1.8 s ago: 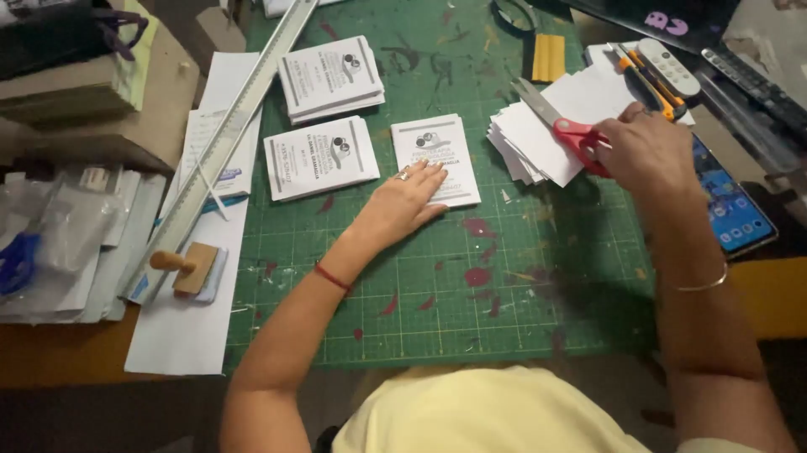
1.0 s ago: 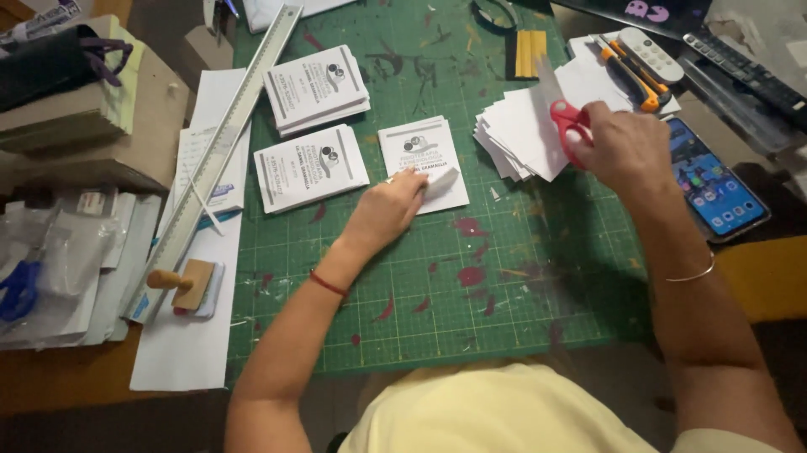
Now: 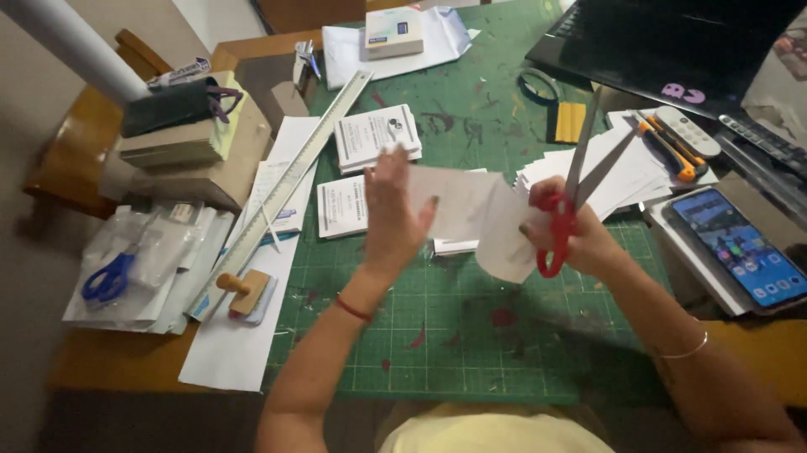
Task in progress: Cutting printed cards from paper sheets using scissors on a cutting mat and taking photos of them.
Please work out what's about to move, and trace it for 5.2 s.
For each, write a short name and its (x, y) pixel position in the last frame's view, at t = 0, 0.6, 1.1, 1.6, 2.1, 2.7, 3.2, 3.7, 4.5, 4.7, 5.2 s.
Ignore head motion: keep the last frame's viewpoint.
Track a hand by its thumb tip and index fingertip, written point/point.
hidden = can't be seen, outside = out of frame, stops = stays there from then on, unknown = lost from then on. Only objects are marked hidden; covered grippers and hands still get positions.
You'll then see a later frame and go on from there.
red-handled scissors: (567, 201) (584, 204) (636, 157) (591, 180) (526, 243) (507, 244) stops
folded printed paper card: (485, 214) (471, 254) (491, 249) (444, 198) (409, 172) (442, 193) (456, 202) stops
left hand: (436, 195)/(409, 149) (447, 221)/(464, 201) (462, 234)/(477, 224) (404, 193)/(418, 171) (368, 176)/(377, 149) (406, 190)/(412, 162) (419, 199)/(428, 171) (421, 201)/(429, 172) stops
right hand: (517, 229)/(523, 195) (546, 233)/(544, 187) (588, 182)/(600, 153) (561, 195)/(579, 167) (527, 270)/(520, 266) (499, 266)/(504, 270) (493, 267)/(502, 272) stops

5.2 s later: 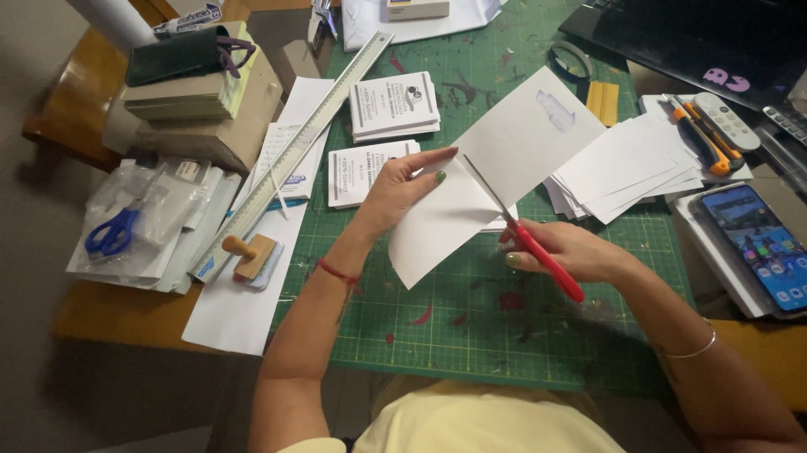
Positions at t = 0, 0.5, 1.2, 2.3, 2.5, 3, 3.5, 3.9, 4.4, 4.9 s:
folded printed paper card: (480, 180) (481, 180) (478, 182) (477, 180) (477, 178) (474, 179) (468, 183) (461, 214) (462, 213) (457, 219)
left hand: (441, 178)/(454, 149) (440, 177)/(453, 149) (440, 178)/(452, 149) (439, 175)/(450, 145) (438, 174)/(451, 146) (437, 173)/(445, 136) (431, 160)/(439, 172) (449, 175)/(456, 185) (450, 171)/(457, 182) (447, 178)/(451, 188)

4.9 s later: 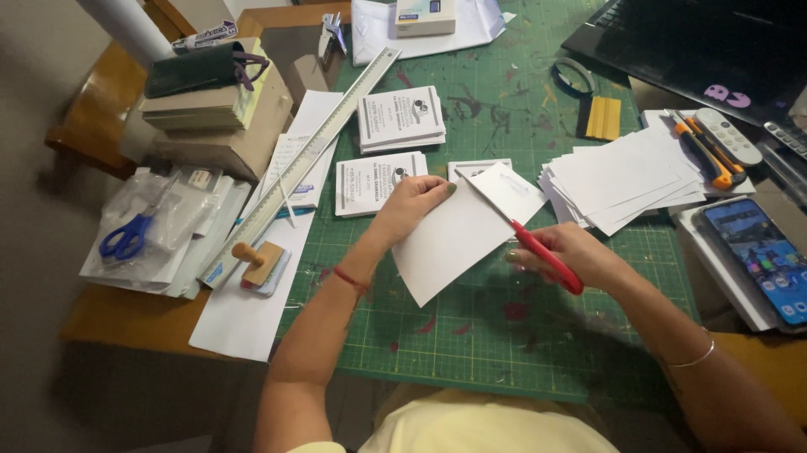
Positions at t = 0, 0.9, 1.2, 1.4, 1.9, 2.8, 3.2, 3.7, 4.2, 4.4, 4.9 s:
red-handled scissors: (520, 229) (596, 174) (570, 228) (571, 231) (574, 231) (729, 138) (734, 133) (696, 135) (677, 140) (662, 145) (638, 150)
folded printed paper card: (462, 229) (495, 212) (501, 213) (499, 215) (518, 213) (642, 167) (634, 182) stops
folded printed paper card: (477, 171) (477, 171) (477, 171) (477, 171) (477, 171) (477, 171) (477, 171) (477, 171) (477, 171) (477, 171) (491, 201)
left hand: (451, 189)/(456, 198) (484, 166)/(483, 163) (487, 169)/(483, 166) (485, 172)/(479, 170) (494, 198)/(494, 180) (602, 138)/(618, 128) (651, 190)/(654, 164) (605, 394)/(688, 357) (516, 245)/(521, 183) (493, 235)/(490, 177) (490, 227)/(487, 180)
right hand: (515, 255)/(528, 270) (578, 200)/(580, 214) (571, 242)/(581, 262) (570, 248)/(584, 267) (569, 251)/(585, 266) (689, 153)/(676, 175) (697, 144)/(684, 155) (661, 152)/(666, 151) (646, 157)/(641, 168) (634, 162)/(630, 173) (615, 169)/(613, 183)

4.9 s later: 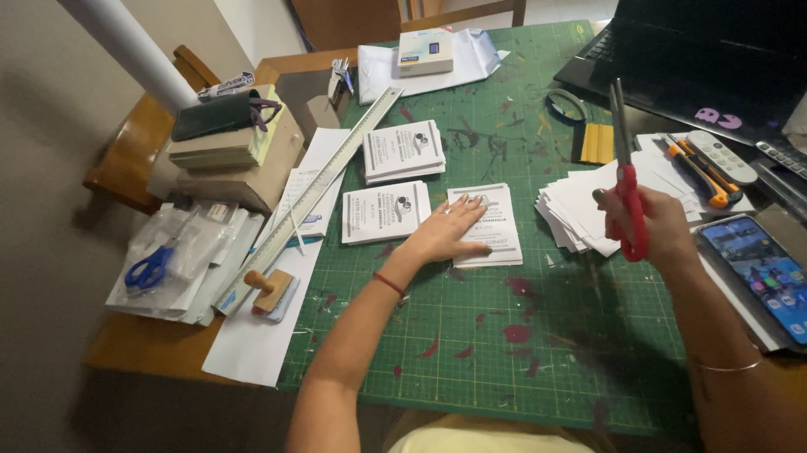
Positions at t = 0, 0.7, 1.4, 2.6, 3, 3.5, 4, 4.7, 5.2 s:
red-handled scissors: (625, 174) (601, 196) (560, 220) (595, 215) (587, 204) (559, 231) (532, 260) (523, 262) (523, 260)
folded printed paper card: (484, 225) (504, 212) (474, 208) (512, 241) (515, 221) (451, 192) (460, 214) (473, 226) (471, 225)
left hand: (490, 251)/(486, 206) (471, 194)/(467, 177) (476, 222)/(468, 203) (486, 235)/(478, 205) (462, 243)/(488, 204) (420, 200)/(427, 166) (427, 223)/(441, 183) (438, 235)/(456, 195) (437, 233)/(455, 196)
right hand: (604, 192)/(605, 205) (561, 220)/(565, 197) (523, 256)/(544, 212) (554, 228)/(565, 204) (549, 231)/(546, 214) (544, 252)/(540, 247) (524, 289)/(527, 280) stops

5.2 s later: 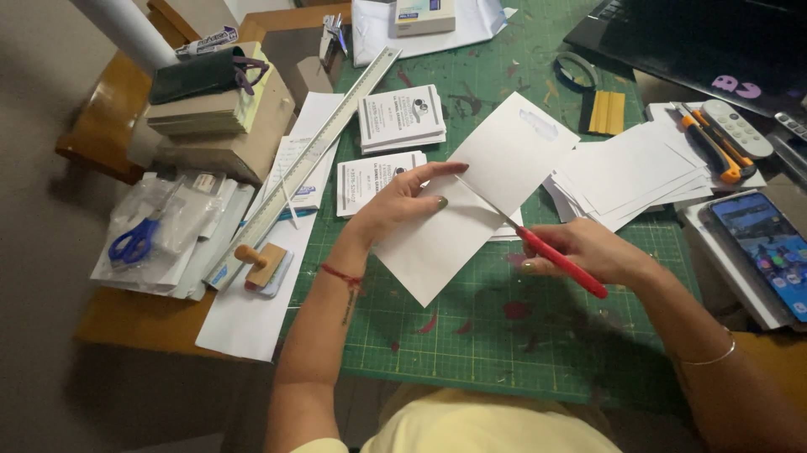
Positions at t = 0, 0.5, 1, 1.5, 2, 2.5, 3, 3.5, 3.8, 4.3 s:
red-handled scissors: (528, 235) (528, 231) (528, 230) (525, 230) (525, 229) (544, 218) (643, 161) (618, 168) (628, 168) (558, 192)
folded printed paper card: (478, 199) (475, 196) (460, 206) (464, 213) (469, 216) (454, 201) (508, 229) (503, 214) (512, 217) (511, 225)
left hand: (440, 207)/(459, 167) (437, 209)/(458, 166) (438, 208)/(452, 149) (449, 220)/(466, 160) (453, 218)/(467, 160) (441, 202)/(445, 134) (470, 236)/(495, 184) (466, 228)/(490, 178) (466, 223)/(490, 186) (478, 198)/(482, 167)
right hand: (524, 262)/(526, 259) (526, 259)/(531, 261) (531, 256)/(535, 260) (526, 256)/(533, 261) (528, 253)/(535, 258) (537, 233)/(541, 245) (589, 168)/(581, 170) (565, 190)/(564, 183) (562, 186)/(564, 175) (532, 224)/(527, 211)

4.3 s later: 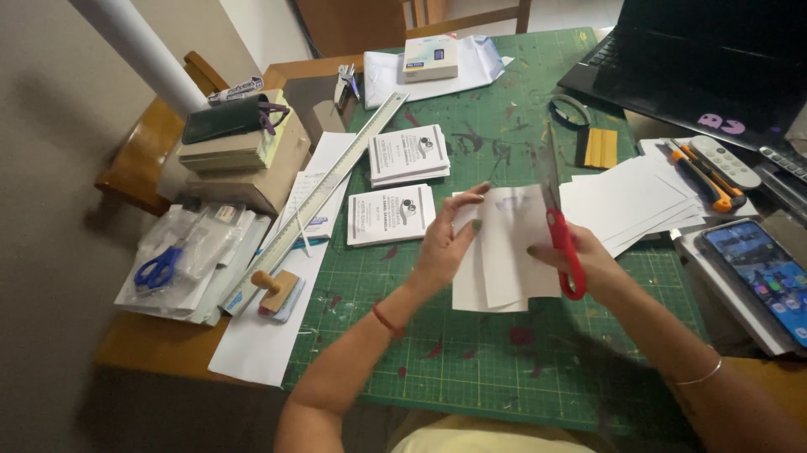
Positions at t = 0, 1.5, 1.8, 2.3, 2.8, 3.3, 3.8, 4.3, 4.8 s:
red-handled scissors: (556, 220) (580, 215) (619, 201) (588, 214) (641, 195) (762, 191) (728, 189) (710, 187) (683, 187)
folded printed paper card: (508, 248) (528, 248) (555, 224) (530, 226) (556, 224) (629, 175) (595, 207) stops
left hand: (480, 226)/(483, 198) (492, 236)/(485, 191) (487, 229)/(487, 201) (500, 249)/(500, 216) (512, 250)/(514, 227) (565, 169)/(581, 148) (584, 177)/(591, 149) (596, 449)/(714, 419) (550, 294)/(573, 254)
right hand: (532, 250)/(528, 239) (539, 235)/(539, 229) (572, 212)/(579, 200) (546, 233)/(564, 197) (592, 206)/(605, 187) (682, 178)/(710, 160) (653, 185)/(669, 158) (639, 185)/(654, 159) (622, 196)/(628, 170)

